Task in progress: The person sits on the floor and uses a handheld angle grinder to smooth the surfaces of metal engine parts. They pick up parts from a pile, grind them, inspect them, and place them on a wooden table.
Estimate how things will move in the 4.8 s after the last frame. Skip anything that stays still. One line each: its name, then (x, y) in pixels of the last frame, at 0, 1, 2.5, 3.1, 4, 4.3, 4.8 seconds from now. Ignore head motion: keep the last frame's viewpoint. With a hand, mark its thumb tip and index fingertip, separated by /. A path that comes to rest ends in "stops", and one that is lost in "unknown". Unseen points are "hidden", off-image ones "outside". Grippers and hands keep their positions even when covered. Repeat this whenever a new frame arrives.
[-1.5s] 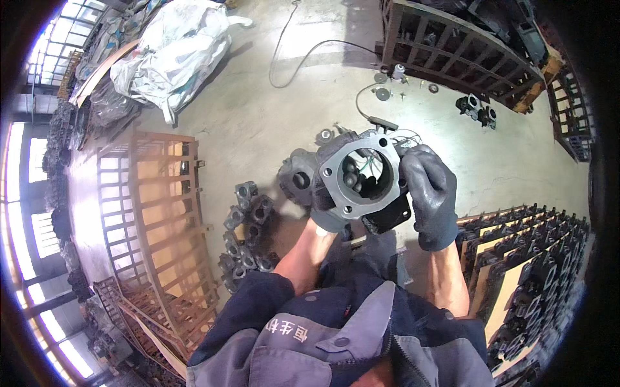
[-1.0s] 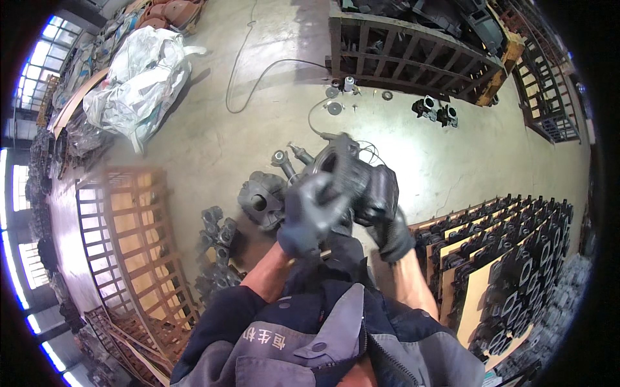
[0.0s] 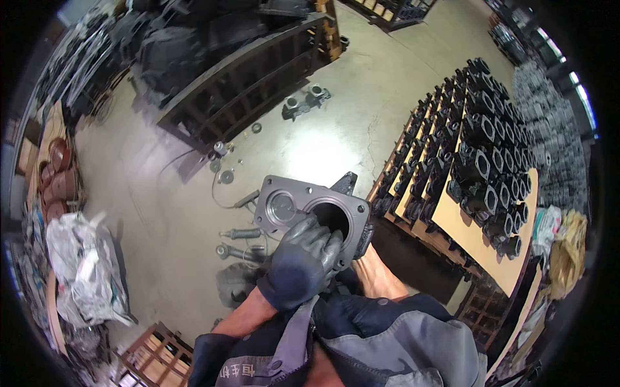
black cast metal housing with flanges: (315, 219) (397, 60) (467, 39) (506, 76) (552, 154) (548, 175) (530, 191)
left hand: (329, 262)/(338, 233) (403, 50)/(399, 46) (475, 28)/(472, 27) (515, 62)/(515, 65) (547, 150)/(544, 154) (534, 164)/(535, 173) (524, 166)/(524, 172)
right hand: (326, 218)/(308, 210) (398, 52)/(388, 53) (474, 38)/(473, 41) (513, 78)/(512, 81) (556, 161)/(556, 164) (549, 179)/(551, 186) (531, 191)/(531, 200)

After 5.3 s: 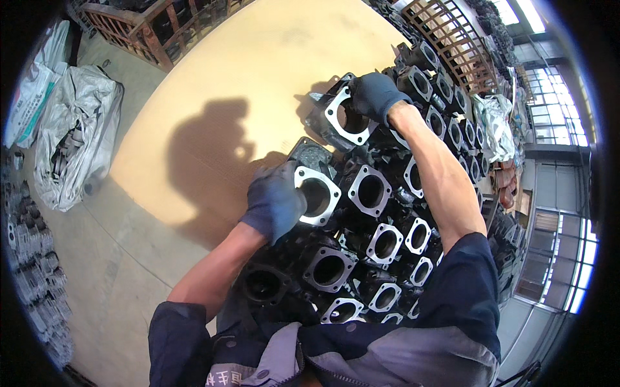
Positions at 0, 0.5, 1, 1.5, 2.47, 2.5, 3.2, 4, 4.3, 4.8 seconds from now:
black cast metal housing with flanges: (339, 116) (336, 116) (337, 119) (343, 122) (349, 120) (352, 123) (360, 130) stops
left hand: (297, 191)/(294, 172) (294, 192)/(294, 169) (295, 193)/(293, 171) (297, 184)/(287, 170) (297, 187)/(292, 172) (296, 187)/(292, 172) (317, 239)/(321, 210) (401, 367)/(409, 360) (429, 353)/(436, 347) (451, 322)/(456, 316)
right hand: (357, 104)/(357, 96) (354, 102)/(354, 98) (355, 109)/(355, 103) (360, 115)/(359, 108) (363, 118)/(365, 105) (368, 112)/(371, 98) (432, 329)/(437, 324) (370, 375)/(364, 375) (401, 354)/(398, 353) (439, 314)/(437, 315)

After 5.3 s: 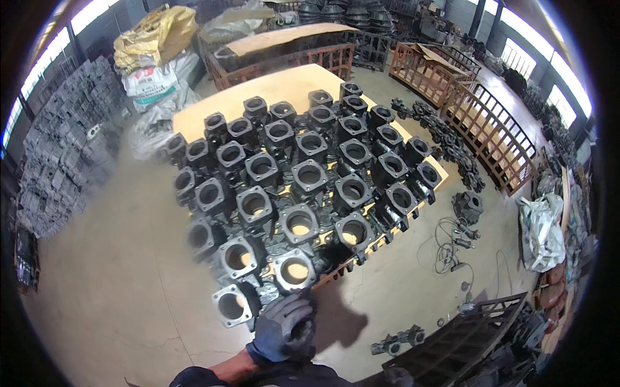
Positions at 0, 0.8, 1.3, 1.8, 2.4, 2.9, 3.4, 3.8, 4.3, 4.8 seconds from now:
left hand: (306, 324)/(308, 308) (320, 270)/(320, 252) (367, 251)/(361, 236) (361, 251)/(348, 237) (361, 248)/(349, 236) (374, 222)/(364, 210) (448, 171)/(440, 162) (477, 162)/(475, 155) (470, 145)/(470, 141) (457, 147)/(455, 145)
right hand: (386, 370)/(385, 372) (410, 341)/(412, 336) (453, 294)/(453, 292) (442, 284)/(441, 284) (443, 273)/(441, 273) (449, 270)/(447, 270) (462, 281)/(459, 286) (499, 230)/(498, 235) (496, 218)/(495, 224) (491, 220)/(489, 223)

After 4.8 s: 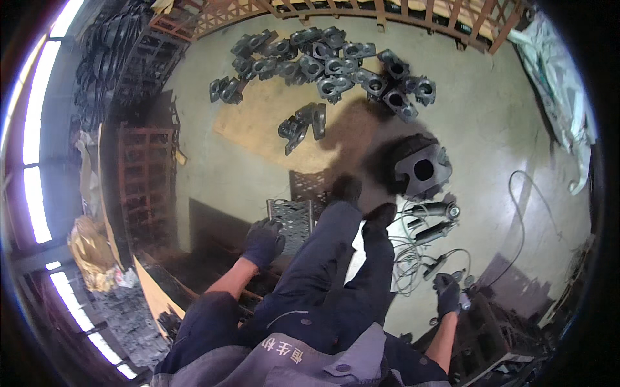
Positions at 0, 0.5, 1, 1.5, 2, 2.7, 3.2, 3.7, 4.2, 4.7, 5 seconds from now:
black cast metal housing with flanges: (312, 118) (312, 118) (318, 118) (347, 126) (416, 195) (417, 182) (425, 180) (426, 174) stops
angle grinder with red wire brush: (436, 210) (436, 210) (436, 210) (436, 210) (436, 210) (436, 210) (436, 210) (436, 210) (442, 213) (437, 219) (446, 233)
left hand: (282, 236)/(280, 224) (306, 143)/(310, 135) (321, 121)/(321, 113) (344, 127)/(351, 123) (420, 181)/(416, 174) (422, 176)/(427, 172) (419, 177)/(425, 173) (436, 169)/(436, 167) (434, 189)/(437, 185) (404, 224)/(416, 211) (414, 240)/(430, 220)
right hand: (438, 279)/(439, 278) (416, 272)/(416, 273) (427, 267)/(429, 268) (395, 278)/(396, 280) (409, 224)/(410, 219) (422, 191)/(418, 189) (428, 194)/(423, 189) (428, 202)/(421, 200) (435, 208)/(433, 217) (432, 218)/(435, 218) (440, 233)/(444, 231)

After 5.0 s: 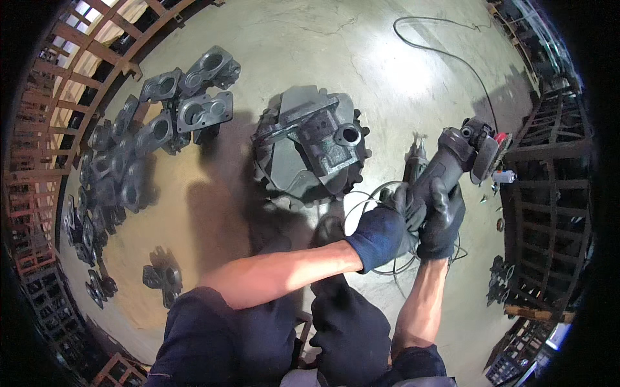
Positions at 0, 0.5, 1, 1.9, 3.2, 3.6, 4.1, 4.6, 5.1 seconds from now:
angle grinder with red wire brush: (446, 169) (435, 181) (424, 183) (415, 175) (391, 164) (387, 164) (390, 162) stops
left hand: (418, 236)/(401, 184) (422, 255)/(413, 233) (431, 253)/(430, 231) (428, 261)/(435, 238) (437, 233)/(436, 205) (434, 228)/(432, 204) stops
right hand: (445, 184)/(438, 170) (451, 192)/(429, 184) (425, 197)/(432, 175) (411, 197)/(419, 179) (402, 194)/(406, 158) (400, 193)/(405, 157) (403, 193)/(404, 155) (400, 188)/(405, 151) (398, 187)/(405, 157)

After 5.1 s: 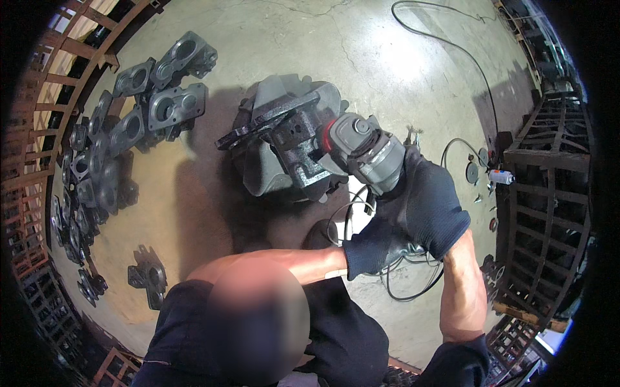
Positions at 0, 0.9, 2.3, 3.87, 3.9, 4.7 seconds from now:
angle grinder with red wire brush: (376, 164) (386, 180) (370, 183) (404, 183) (404, 182) (364, 153)
left hand: (422, 246)/(420, 211) (430, 256)/(432, 226) (421, 243)/(424, 221) (399, 242)/(391, 222) (397, 239)/(389, 219) (346, 223)/(341, 196)
right hand: (384, 202)/(395, 166) (392, 211)/(405, 182) (377, 217)/(393, 188) (402, 195)/(396, 185) (401, 192)/(396, 182) (367, 148)/(359, 148)

